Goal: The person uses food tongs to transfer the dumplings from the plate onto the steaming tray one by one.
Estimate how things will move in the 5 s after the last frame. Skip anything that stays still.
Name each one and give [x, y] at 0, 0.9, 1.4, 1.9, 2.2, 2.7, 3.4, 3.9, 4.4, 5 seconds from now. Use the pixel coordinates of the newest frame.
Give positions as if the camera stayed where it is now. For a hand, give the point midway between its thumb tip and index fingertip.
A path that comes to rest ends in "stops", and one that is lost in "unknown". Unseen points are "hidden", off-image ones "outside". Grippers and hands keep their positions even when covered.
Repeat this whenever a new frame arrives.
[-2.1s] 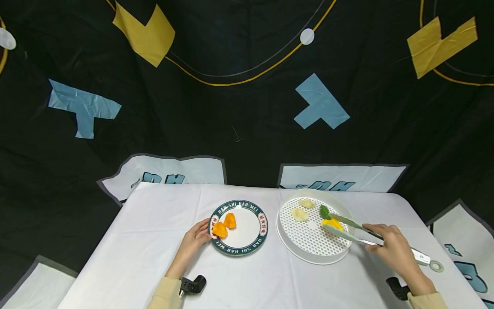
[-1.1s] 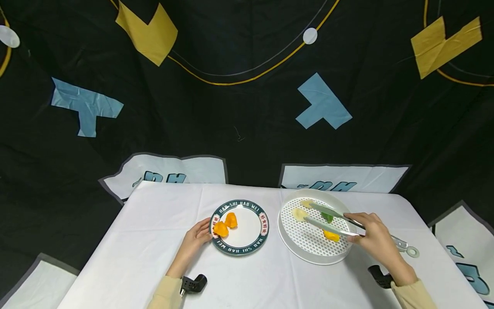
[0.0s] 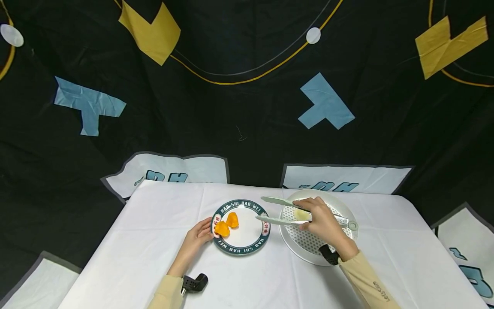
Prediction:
green-tipped metal tongs: [306, 216] [274, 219] [273, 218] [278, 219] [281, 217] [293, 215] [325, 216] [349, 227] [361, 238] [364, 239]
orange dumpling: [232, 221] [232, 221] [233, 221] [240, 223] [242, 220] [250, 215] [280, 210] [301, 216] [313, 224] [317, 230]
right hand: [289, 215] [261, 219] [258, 218] [264, 218] [268, 216] [277, 214] [309, 212] [332, 223] [342, 232] [343, 234]

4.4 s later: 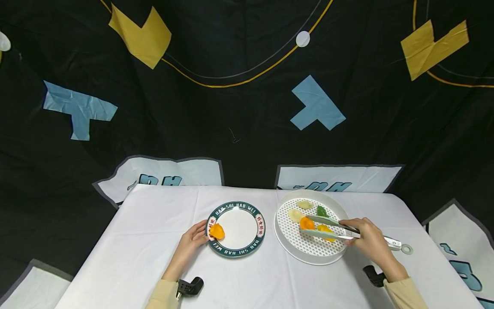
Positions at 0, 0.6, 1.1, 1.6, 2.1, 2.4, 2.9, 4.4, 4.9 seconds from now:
green-tipped metal tongs: [354, 236] [357, 237] [353, 234] [334, 227] [306, 223] [286, 228] [265, 234] [269, 229] [284, 227]
orange dumpling: [217, 232] [217, 232] [217, 232] [217, 232] [217, 232] [217, 232] [217, 232] [224, 223] [240, 219]
right hand: [336, 231] [337, 233] [333, 229] [316, 223] [289, 222] [272, 226] [249, 233] [254, 226] [272, 224]

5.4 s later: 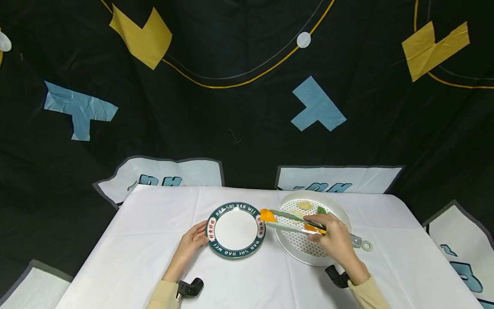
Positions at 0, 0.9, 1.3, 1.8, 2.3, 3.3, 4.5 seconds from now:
green-tipped metal tongs: [317, 231] [348, 246] [349, 248] [351, 250] [348, 249] [298, 267] [283, 277]
orange dumpling: [267, 216] [296, 227] [296, 228] [298, 231] stops
right hand: [300, 227] [328, 240] [329, 242] [330, 244] [327, 242] [281, 253] [266, 265]

